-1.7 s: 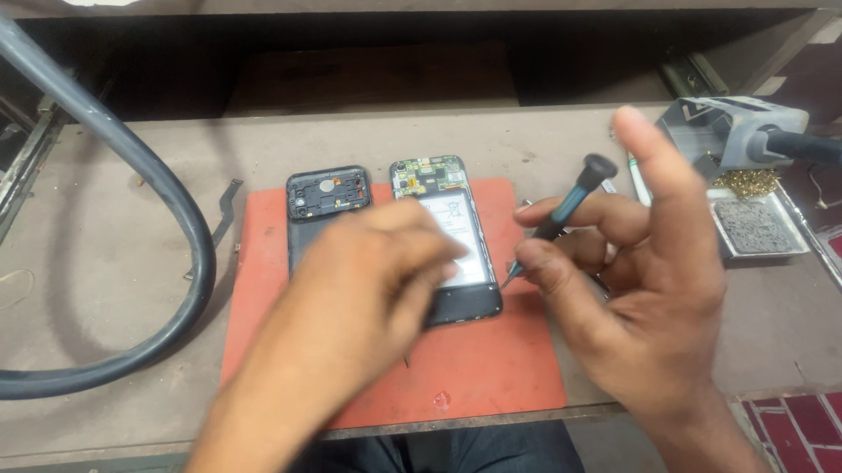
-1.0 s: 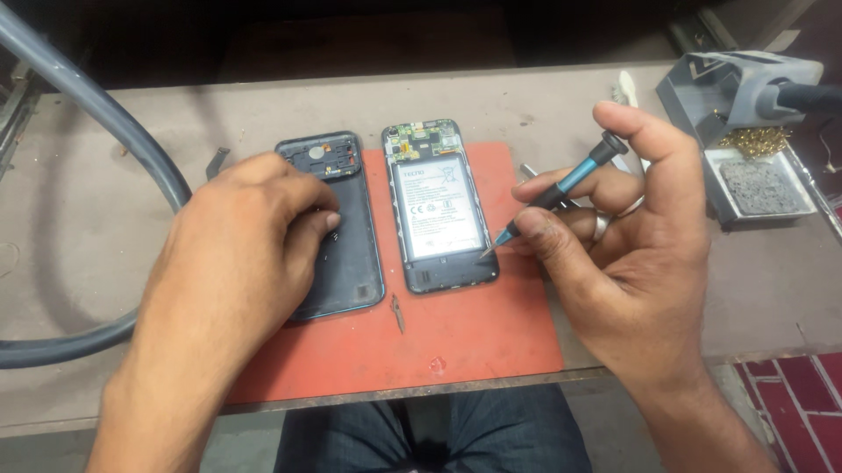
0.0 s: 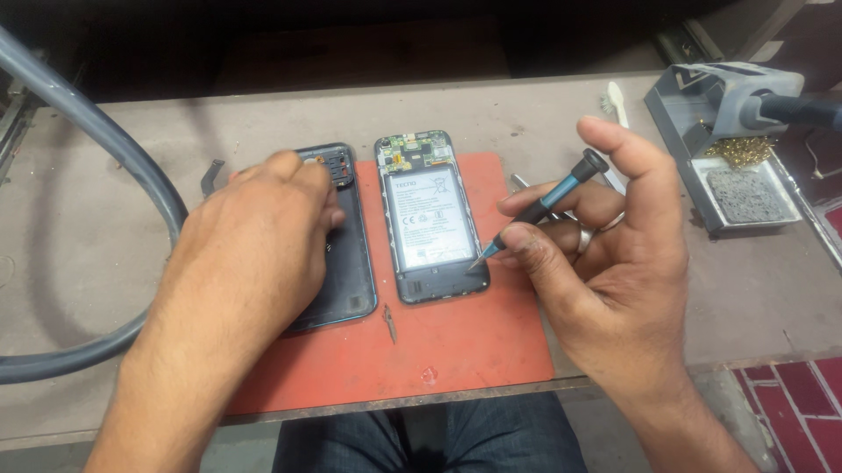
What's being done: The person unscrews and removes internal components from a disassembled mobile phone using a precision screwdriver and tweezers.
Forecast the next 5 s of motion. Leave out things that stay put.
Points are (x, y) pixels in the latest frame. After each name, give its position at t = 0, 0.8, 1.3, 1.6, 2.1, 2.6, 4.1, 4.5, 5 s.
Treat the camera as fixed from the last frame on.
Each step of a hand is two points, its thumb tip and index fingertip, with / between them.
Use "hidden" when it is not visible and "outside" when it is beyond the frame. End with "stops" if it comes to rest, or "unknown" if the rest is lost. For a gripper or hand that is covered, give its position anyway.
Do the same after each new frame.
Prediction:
blue and black precision screwdriver: (538, 210) (556, 202) (558, 203) (557, 202) (576, 194) (574, 198) (575, 190) (575, 191) (582, 192)
left hand: (328, 206)/(306, 215) (443, 242)/(438, 221) (462, 257)/(443, 218) (450, 252)/(431, 206) (455, 247)/(426, 192) (464, 250)/(435, 189) (460, 263)/(458, 247) (439, 267)/(463, 242) (465, 256)/(451, 249)
right hand: (523, 230)/(588, 128) (528, 216)/(602, 150) (528, 218)/(598, 153) (530, 217)/(603, 153) (531, 224)/(644, 116) (526, 223)/(646, 108) (536, 215)/(663, 91) (538, 215)/(661, 95) (544, 214)/(674, 93)

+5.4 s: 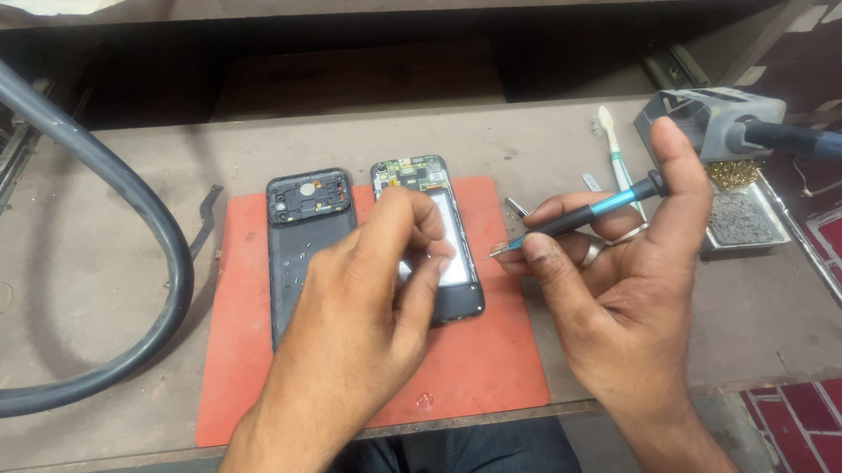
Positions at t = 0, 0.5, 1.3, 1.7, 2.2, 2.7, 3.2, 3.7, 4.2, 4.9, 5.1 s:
blue and black precision screwdriver: (575, 218) (563, 224) (533, 247) (530, 252) (527, 256) (518, 267) (517, 267) (511, 266) (483, 266) (478, 272) (479, 266)
left hand: (441, 256)/(427, 237) (436, 284)/(419, 255) (444, 312)/(421, 274) (446, 314)/(424, 283) (445, 311)/(426, 286) (438, 309)/(428, 289) (433, 309)/(422, 279) (429, 307)/(423, 270) (423, 302)/(424, 266) stops
right hand: (539, 240)/(659, 130) (532, 247)/(643, 132) (503, 277)/(576, 152) (497, 283)/(568, 158) (490, 289)/(559, 165) (482, 292)/(541, 177) (479, 294)/(536, 175) (475, 294)/(528, 179) (475, 300)/(493, 204) (483, 271)/(490, 204) (499, 266)/(496, 213)

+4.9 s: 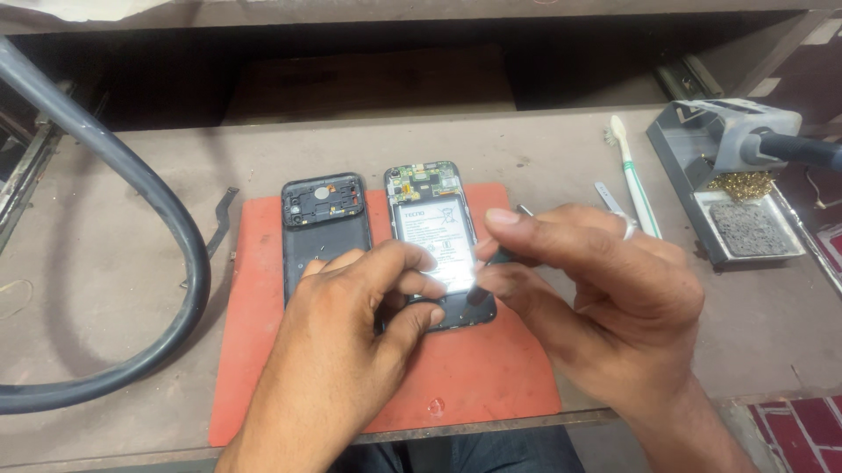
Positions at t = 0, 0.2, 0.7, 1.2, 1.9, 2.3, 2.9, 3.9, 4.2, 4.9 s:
left hand: (430, 309)/(428, 273) (429, 308)/(426, 274) (429, 307)/(424, 270) (432, 310)/(427, 277) (418, 307)/(424, 254) (421, 310)/(425, 251) (428, 312)/(426, 255) (431, 308)/(436, 254) (435, 312)/(439, 259) (435, 314)/(437, 263)
right hand: (491, 278)/(499, 212) (507, 274)/(504, 222) (510, 264)/(502, 213) (508, 271)/(510, 219) (502, 262)/(502, 215) (503, 257)/(511, 213) (491, 272)/(506, 241) (490, 253)/(499, 221) (496, 254)/(513, 214) (500, 253)/(513, 214)

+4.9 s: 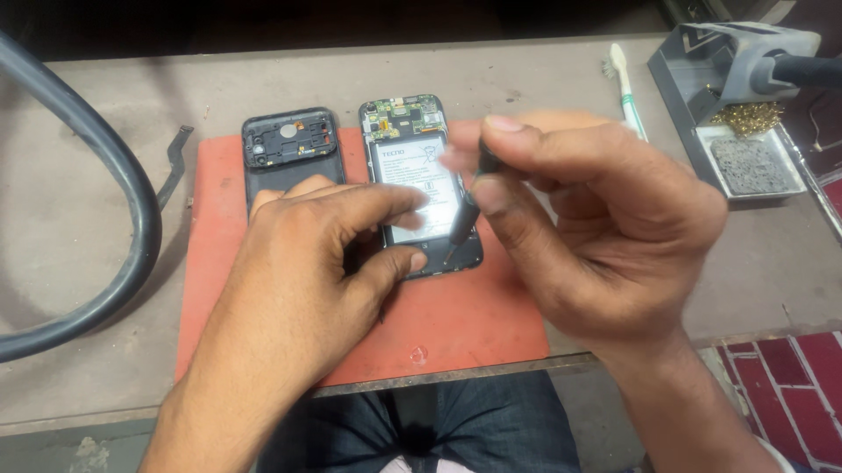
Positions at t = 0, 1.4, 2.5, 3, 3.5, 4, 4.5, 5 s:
blue and black precision screwdriver: (468, 210) (497, 171) (513, 182) (513, 181) (514, 182) (515, 183) (510, 177) (505, 180)
left hand: (417, 259)/(419, 203) (300, 207)/(309, 183) (296, 218)/(301, 232) (317, 201)/(289, 207) (299, 213)/(275, 223) (293, 203)/(287, 202) (395, 238)/(380, 225) (403, 253)/(388, 232)
right hand: (489, 184)/(506, 135) (478, 192)/(549, 81) (491, 183)/(550, 101) (489, 183)/(552, 101) (492, 186)/(551, 98) (491, 185)/(550, 103) (503, 173)/(572, 105) (487, 202)/(554, 84)

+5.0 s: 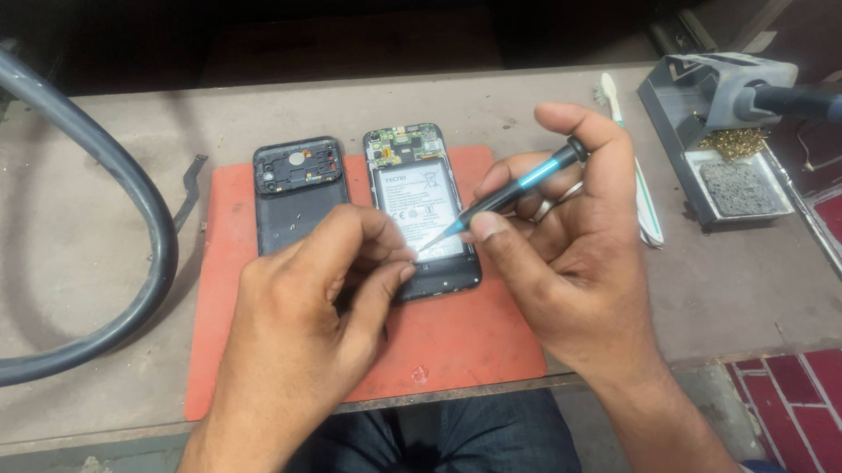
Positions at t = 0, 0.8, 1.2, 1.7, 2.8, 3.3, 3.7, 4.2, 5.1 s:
blue and black precision screwdriver: (501, 198) (507, 199) (493, 209) (475, 219) (481, 217) (491, 211) (498, 206) stops
tiny silver screw: (413, 260) (423, 260) (428, 273) (418, 288) hidden hidden hidden hidden hidden
left hand: (404, 268)/(390, 248) (416, 264)/(387, 247) (415, 272)/(384, 240) (399, 295)/(397, 250) (413, 302)/(402, 283) (419, 297)/(405, 278) (423, 300)/(409, 260) (426, 297)/(410, 275) (421, 292)/(398, 268)
right hand: (484, 219)/(545, 109) (484, 220)/(564, 97) (472, 241)/(553, 99) (463, 246)/(534, 89) (468, 241)/(545, 97) (476, 234)/(552, 87) (484, 224)/(563, 81) stops

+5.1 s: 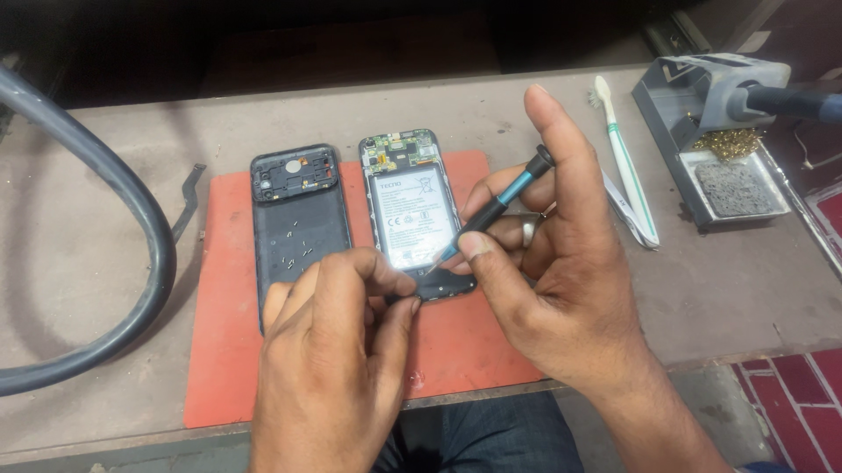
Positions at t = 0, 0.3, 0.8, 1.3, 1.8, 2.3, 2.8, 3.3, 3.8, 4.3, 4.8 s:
left hand: (412, 303)/(388, 279) (413, 310)/(402, 295) (421, 306)/(408, 300) (418, 312)/(408, 300) (416, 313)/(410, 298) (406, 321)/(419, 270) (415, 316)/(413, 283) (401, 317)/(408, 283) (418, 309)/(410, 281) (417, 305)/(408, 269) (414, 311)/(395, 267)

